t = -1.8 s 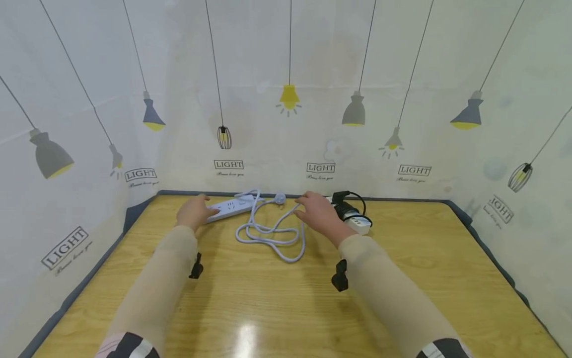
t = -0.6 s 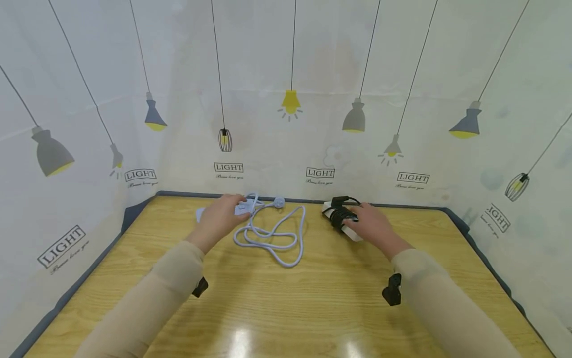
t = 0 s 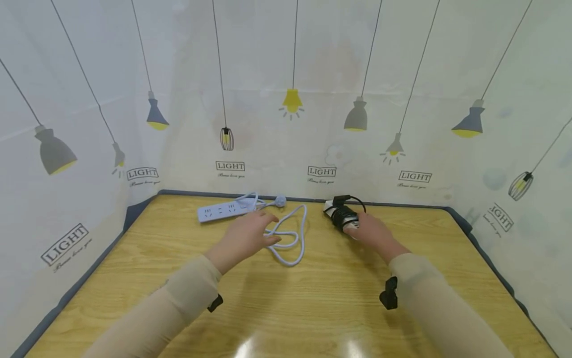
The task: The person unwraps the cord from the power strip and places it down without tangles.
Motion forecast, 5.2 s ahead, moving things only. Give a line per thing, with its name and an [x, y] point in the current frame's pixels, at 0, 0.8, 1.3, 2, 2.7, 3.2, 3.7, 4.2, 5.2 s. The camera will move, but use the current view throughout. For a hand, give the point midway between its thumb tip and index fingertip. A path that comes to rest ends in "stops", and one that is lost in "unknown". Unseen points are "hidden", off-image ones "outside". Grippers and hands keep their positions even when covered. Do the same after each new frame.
white power strip with black cord: [345, 219] [345, 220] [351, 231] [346, 239] [333, 253] [328, 254] [321, 255] [318, 249] [307, 218]
left hand: [280, 228] [294, 247] [295, 250] [291, 247] [293, 242] [295, 245] [297, 245] [295, 236] [312, 243]
right hand: [349, 221] [351, 222] [358, 229] [355, 238] [348, 250] [348, 250] [342, 252] [338, 250] [321, 231]

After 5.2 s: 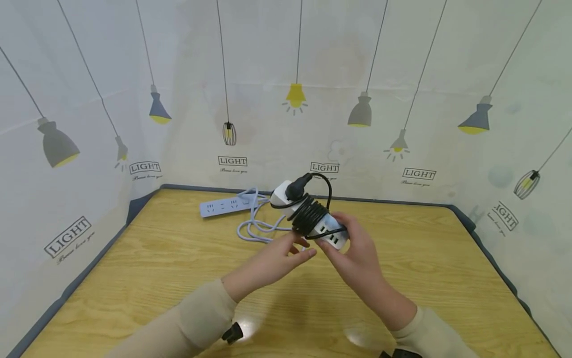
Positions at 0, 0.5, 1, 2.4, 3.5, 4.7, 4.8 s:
white power strip with black cord: [309, 215] [299, 211] [300, 212] [301, 229] [309, 231] [310, 226] [310, 226]
left hand: [314, 239] [309, 228] [298, 224] [296, 229] [296, 231] [289, 235] [290, 235]
right hand: [324, 228] [310, 232] [302, 241] [325, 223] [333, 209] stops

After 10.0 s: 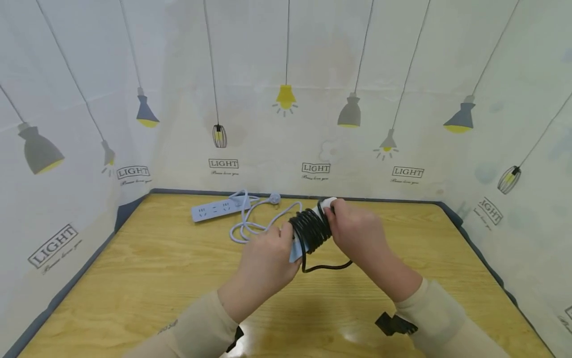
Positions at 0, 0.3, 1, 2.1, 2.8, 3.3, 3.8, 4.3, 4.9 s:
white power strip with black cord: [309, 229] [311, 230] [308, 233] [303, 238] [310, 231] [309, 235] [301, 243] [292, 224] [282, 212]
left hand: [293, 239] [297, 242] [291, 244] [287, 252] [292, 243] [294, 245] [288, 248] [278, 236] [268, 220]

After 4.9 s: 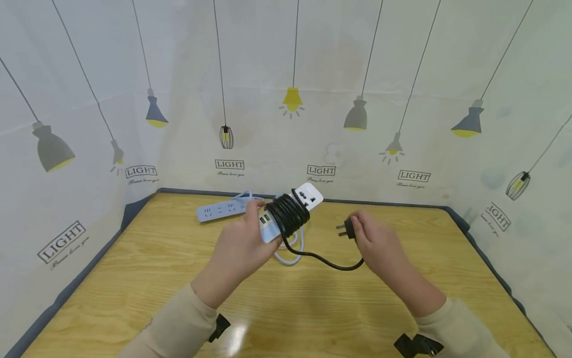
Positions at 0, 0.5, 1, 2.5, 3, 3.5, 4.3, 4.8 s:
white power strip with black cord: [288, 213] [291, 210] [299, 202] [311, 199] [303, 208] [305, 230] [314, 262] [298, 250]
left hand: [274, 220] [276, 218] [284, 212] [296, 205] [290, 212] [291, 235] [297, 261] [284, 253]
right hand: [346, 219] [338, 241] [325, 256] [300, 232] [310, 227] [319, 231] [332, 231] [346, 228]

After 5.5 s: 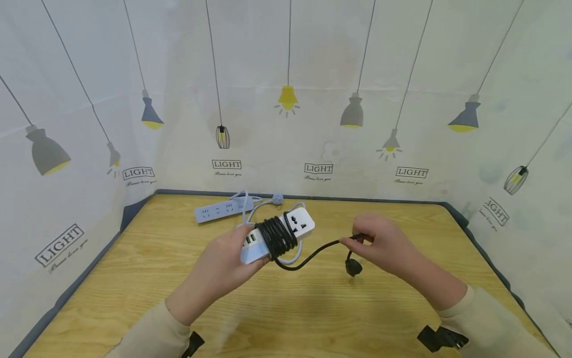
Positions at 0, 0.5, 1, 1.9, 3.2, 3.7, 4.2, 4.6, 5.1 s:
white power strip with black cord: [277, 236] [277, 243] [280, 251] [283, 255] [274, 238] [278, 234] [280, 232] [286, 229] [298, 225]
left hand: [264, 242] [264, 247] [267, 249] [274, 255] [263, 239] [266, 236] [268, 233] [274, 231] [283, 228]
right hand: [350, 240] [363, 219] [369, 197] [380, 194] [363, 203] [342, 218] [310, 249] [290, 261] [287, 259]

